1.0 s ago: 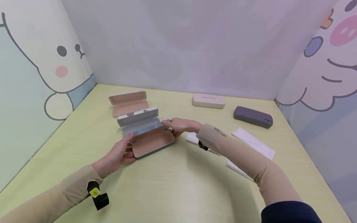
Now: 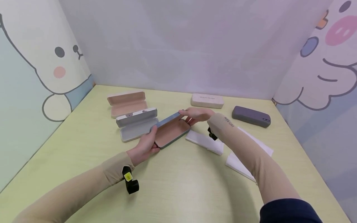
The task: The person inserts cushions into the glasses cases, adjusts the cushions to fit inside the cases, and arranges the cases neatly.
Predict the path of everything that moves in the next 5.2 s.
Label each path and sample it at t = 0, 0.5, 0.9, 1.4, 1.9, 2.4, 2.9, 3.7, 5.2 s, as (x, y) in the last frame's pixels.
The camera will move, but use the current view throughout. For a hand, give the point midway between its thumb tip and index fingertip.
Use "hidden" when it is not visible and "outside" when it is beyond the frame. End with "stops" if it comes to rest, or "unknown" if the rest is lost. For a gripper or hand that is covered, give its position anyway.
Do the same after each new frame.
blue glasses case with pink lining: (171, 130) (176, 125) (181, 122) (190, 117) (196, 113) (199, 113) stops
folded white cloth cushion: (205, 142) (205, 142) (205, 142) (205, 142) (205, 142) (205, 142) (205, 142) (205, 142) (203, 135)
left hand: (154, 132) (159, 125) (163, 121) (175, 111) (184, 106) (186, 104) (185, 94) (196, 126) (193, 126)
right hand: (179, 115) (185, 110) (189, 106) (202, 105) (211, 105) (215, 105) (225, 105) (223, 142) (224, 140)

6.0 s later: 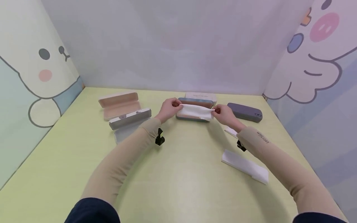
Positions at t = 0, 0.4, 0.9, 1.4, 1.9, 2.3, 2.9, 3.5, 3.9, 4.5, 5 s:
right hand: (213, 112) (211, 110) (210, 110) (209, 111) (209, 112) (212, 113) (209, 105) (209, 103) (208, 106) (207, 111) (209, 116)

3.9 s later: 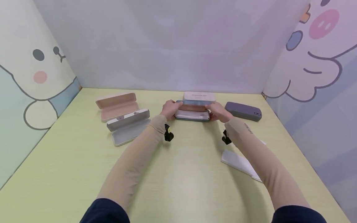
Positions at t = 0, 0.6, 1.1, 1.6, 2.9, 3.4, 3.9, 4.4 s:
left hand: (179, 102) (179, 106) (178, 110) (177, 112) (182, 107) (182, 107) (179, 97) (128, 74)
right hand: (207, 105) (206, 111) (208, 116) (208, 118) unknown

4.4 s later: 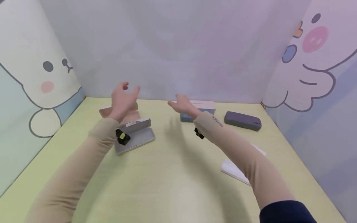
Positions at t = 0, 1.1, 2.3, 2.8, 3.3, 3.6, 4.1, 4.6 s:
white patterned glasses case with grey lining: (136, 136) (133, 136) (142, 133) (156, 130) (169, 127) (175, 127) (180, 126) (183, 126)
left hand: (132, 83) (108, 133) (123, 129) (140, 122) (154, 120) (160, 119) (166, 118) (170, 117)
right hand: (172, 98) (147, 122) (156, 120) (170, 118) (185, 117) (191, 118) (197, 117) (201, 117)

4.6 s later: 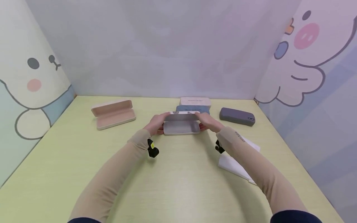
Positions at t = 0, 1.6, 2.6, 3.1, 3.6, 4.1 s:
folded white cloth cushion: (235, 168) (235, 168) (235, 168) (240, 167) (241, 167) (231, 149)
left hand: (166, 115) (201, 106) (228, 151) (226, 158) (224, 159) (213, 146)
right hand: (197, 114) (245, 128) (266, 167) (261, 175) (261, 175) (250, 153)

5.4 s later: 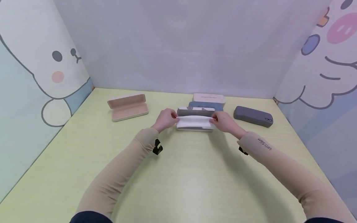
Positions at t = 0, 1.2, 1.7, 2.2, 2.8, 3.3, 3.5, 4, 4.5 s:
left hand: (178, 120) (177, 120) (179, 112) (179, 112) (180, 114) (180, 116) (180, 117) (180, 119) (179, 122)
right hand: (212, 121) (213, 120) (212, 113) (212, 111) (211, 117) (213, 121) (213, 121) (211, 123) (210, 126)

